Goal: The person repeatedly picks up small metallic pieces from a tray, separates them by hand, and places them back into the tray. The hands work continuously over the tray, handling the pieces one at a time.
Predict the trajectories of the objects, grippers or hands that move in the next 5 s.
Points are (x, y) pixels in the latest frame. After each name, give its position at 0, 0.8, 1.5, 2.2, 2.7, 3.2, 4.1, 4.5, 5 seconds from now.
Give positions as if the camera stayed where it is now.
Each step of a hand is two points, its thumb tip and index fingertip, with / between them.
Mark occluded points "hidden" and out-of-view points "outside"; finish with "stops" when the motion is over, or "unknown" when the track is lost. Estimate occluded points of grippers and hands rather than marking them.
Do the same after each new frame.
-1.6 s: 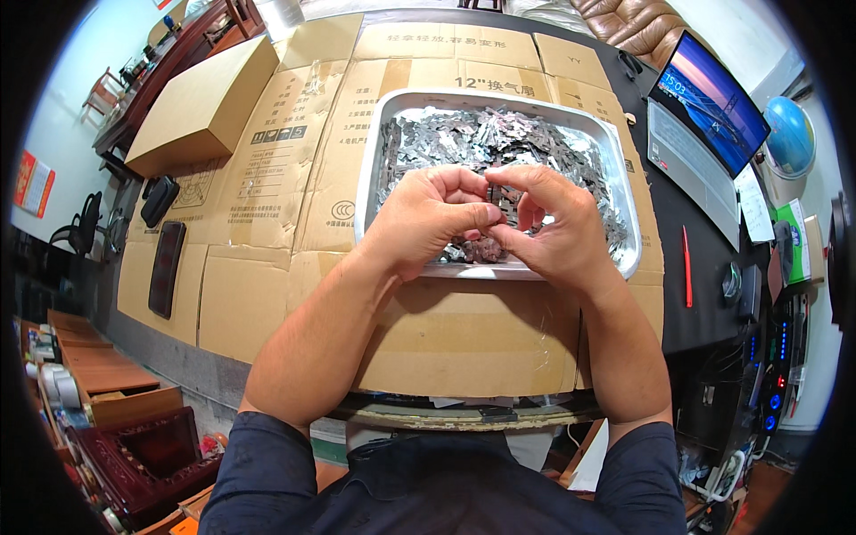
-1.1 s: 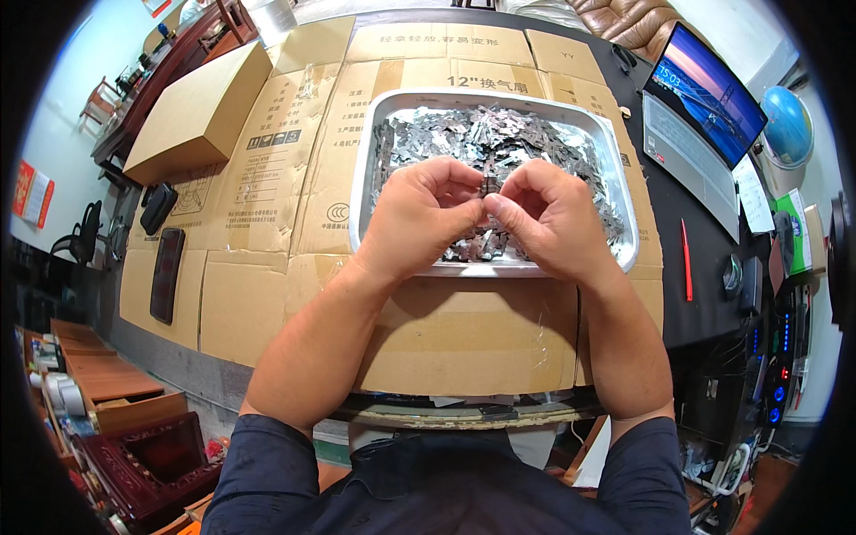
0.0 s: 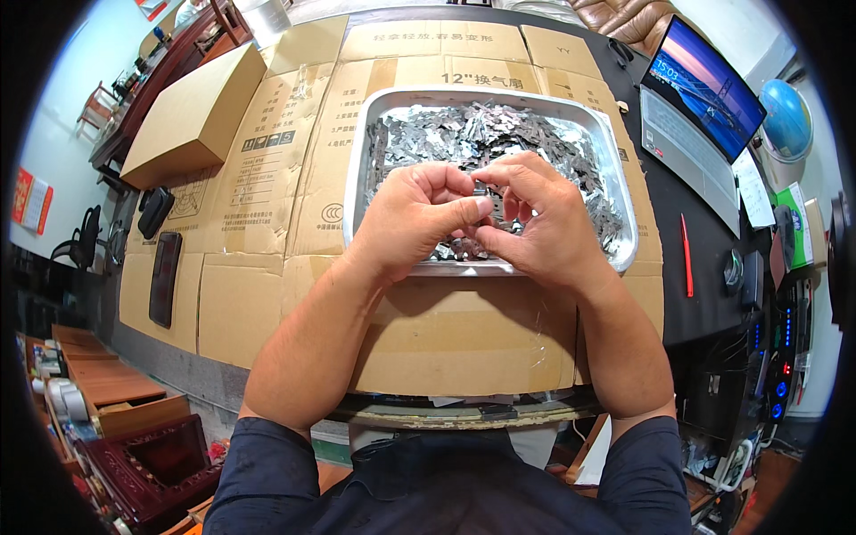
stack of thin metal pieces: (480, 194) (477, 203) (479, 196) (484, 200) (470, 180) (472, 182) (483, 200) (489, 203) (484, 176)
left hand: (479, 197)/(477, 197) (467, 175)/(475, 187) (483, 210)/(478, 198) (480, 218)/(481, 200) (470, 192)/(466, 182) (474, 184)/(456, 176) (487, 212)/(484, 202) (492, 216)/(499, 203) (482, 198)/(478, 160)
right hand: (478, 230)/(478, 181) (471, 228)/(479, 176) (478, 228)/(478, 181) (496, 184)/(509, 196) (504, 180)/(505, 178) (467, 216)/(483, 212) (483, 250)/(476, 176) (480, 242)/(481, 186) (500, 197)/(500, 167)

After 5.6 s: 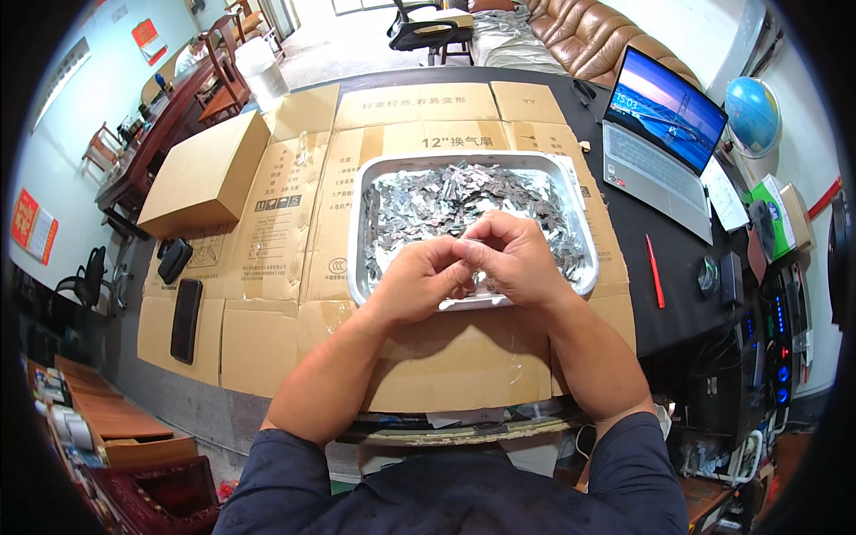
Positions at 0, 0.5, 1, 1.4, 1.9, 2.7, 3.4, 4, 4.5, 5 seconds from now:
stack of thin metal pieces: (472, 261) (469, 242) (469, 240) (463, 238) (460, 246) (467, 252) (450, 225) (447, 221) (453, 227) (455, 227)
left hand: (467, 263)/(475, 260) (469, 254)/(472, 274) (464, 257)/(469, 272) (461, 251)/(456, 272) (460, 255)/(462, 270) (460, 265)/(454, 285) (444, 233)/(449, 254) (443, 232)/(449, 250) (450, 238)/(457, 251) (451, 237)/(457, 255)
right hand: (459, 243)/(462, 246) (481, 216)/(471, 238) (457, 244)/(467, 247) (488, 201)/(490, 228) (463, 229)/(473, 244) (486, 204)/(477, 219) (457, 235)/(463, 246) (466, 222)/(467, 237) (473, 215)/(472, 244) (473, 212)/(477, 239)

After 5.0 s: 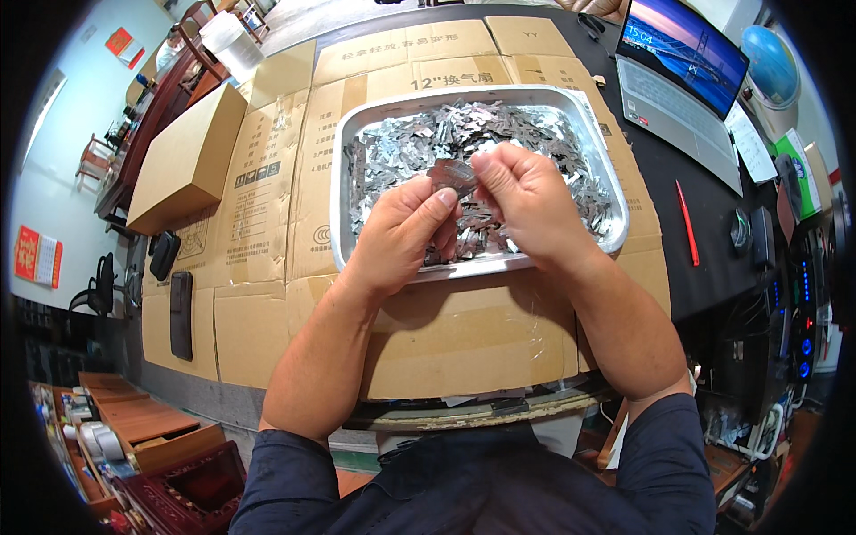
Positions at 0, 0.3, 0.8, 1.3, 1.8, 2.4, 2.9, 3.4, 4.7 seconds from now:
stack of thin metal pieces: (452, 177) (448, 174) (439, 168) (453, 194) (459, 204) (463, 192) (467, 198) (465, 196) (456, 180)
left hand: (448, 189)/(457, 210) (443, 187)/(458, 199) (435, 181)/(451, 190) (462, 205)/(464, 233) (467, 211)/(471, 231) (461, 209)/(463, 227) (460, 212)/(465, 226) (458, 211)/(461, 230) (448, 196)/(453, 214)
right hand: (473, 156)/(481, 189) (475, 156)/(478, 182) (483, 150)/(482, 172) (459, 187)/(456, 193) (456, 190)/(456, 194) (462, 175)/(460, 188) (461, 178)/(459, 195) (462, 175)/(461, 188) (468, 171)/(466, 182)

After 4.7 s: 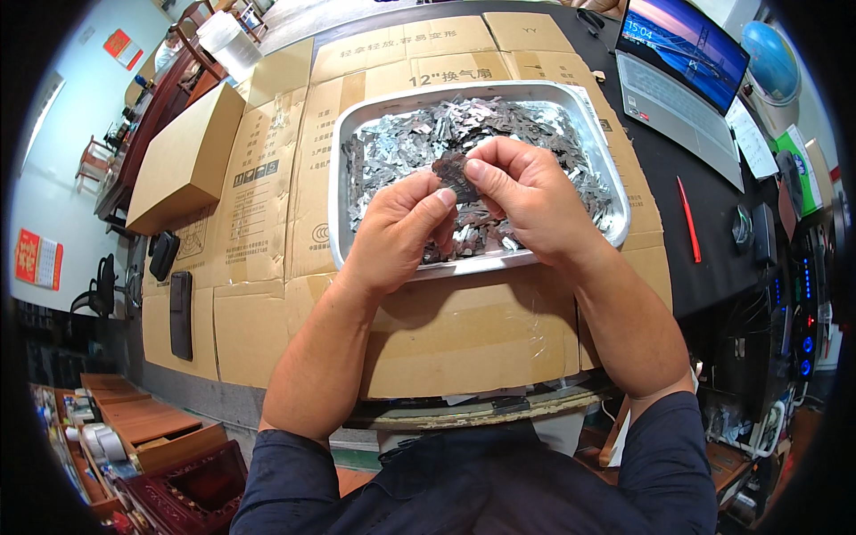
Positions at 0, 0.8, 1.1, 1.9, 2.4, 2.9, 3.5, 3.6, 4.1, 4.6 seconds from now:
stack of thin metal pieces: (455, 177) (443, 161) (439, 156) (448, 171) (458, 188) (459, 196) (462, 205) (461, 198) (448, 201) (455, 205)
left hand: (447, 192)/(452, 211) (433, 180)/(446, 193) (425, 172)/(439, 188) (448, 195)/(454, 209) (461, 204)/(446, 212) (459, 206)/(454, 207) (461, 221)/(466, 181) (465, 223)/(467, 180) (454, 208)/(453, 166) (442, 190)/(454, 167)
right hand: (466, 167)/(464, 179) (467, 167)/(464, 180) (461, 171)/(465, 184) (463, 174)/(457, 176) (458, 172)/(455, 170) (465, 180)/(460, 179) (468, 204)/(460, 197) (463, 201)/(456, 189) (457, 239)/(440, 183) (457, 237)/(440, 178)

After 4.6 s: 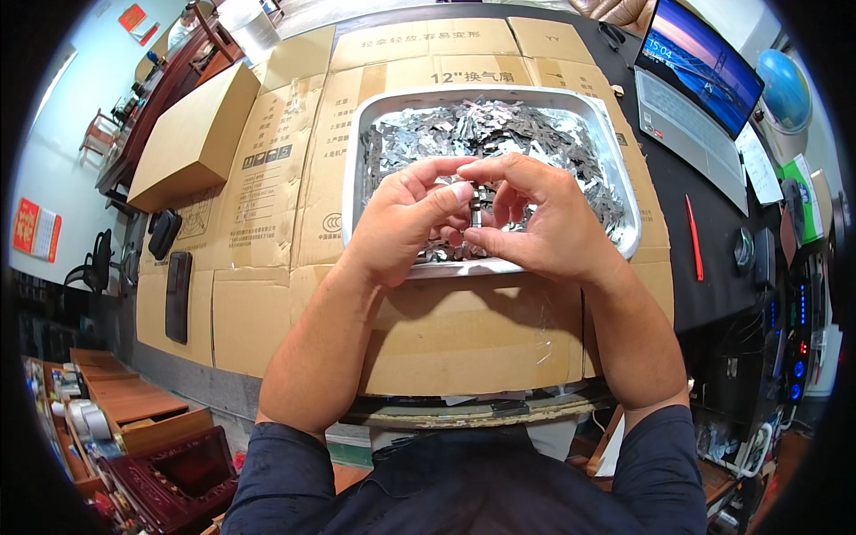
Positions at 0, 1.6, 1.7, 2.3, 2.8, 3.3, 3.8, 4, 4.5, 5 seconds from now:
stack of thin metal pieces: (475, 205) (466, 190) (466, 190) (468, 200) (467, 203) (468, 210) (589, 139) (795, 249) (646, 396) (647, 375)
left hand: (464, 188)/(475, 167) (473, 207)/(478, 202) (473, 206)/(477, 202) (473, 216)/(479, 207) (468, 217)/(476, 207) (470, 213)/(480, 204) (408, 147)/(424, 142) (400, 143)/(410, 141) (368, 135)/(374, 129) (350, 139)/(354, 130)
right hand: (475, 237)/(463, 177) (475, 220)/(469, 169) (475, 220)/(469, 169) (473, 223)/(467, 182) (474, 224)/(462, 188) (476, 226)/(464, 192) (571, 167)/(597, 120) (776, 272)/(802, 251) (640, 395)/(650, 394) (642, 380)/(654, 379)

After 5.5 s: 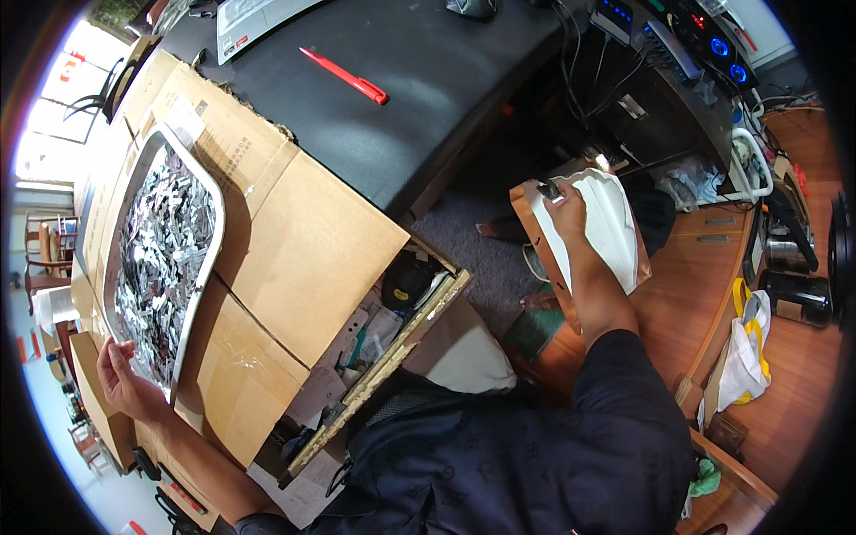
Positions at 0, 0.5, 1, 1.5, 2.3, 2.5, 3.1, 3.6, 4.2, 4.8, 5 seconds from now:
small thin metal piece: hidden hidden hidden hidden (217, 194) (180, 202) (143, 294) (147, 272) (149, 296) (133, 301) (135, 301)
left hand: (110, 349)/(110, 336) (111, 350)/(112, 337) (120, 344)/(119, 334) (119, 330)/(117, 318) (104, 341)/(106, 330) (110, 339)/(112, 329) (146, 316)/(129, 306) (141, 307)/(137, 297) (142, 308)/(146, 308) (138, 310)/(136, 297) (142, 311)/(139, 291)
right hand: (546, 200)/(559, 186) (546, 200)/(562, 181) (564, 198)/(576, 194) (384, 111)/(384, 98) (225, 199)/(220, 185) (182, 205)/(185, 195) (145, 280)/(156, 274) (145, 266)/(153, 259) (155, 292)/(151, 281) (147, 300)/(132, 308) (149, 300)/(130, 309)

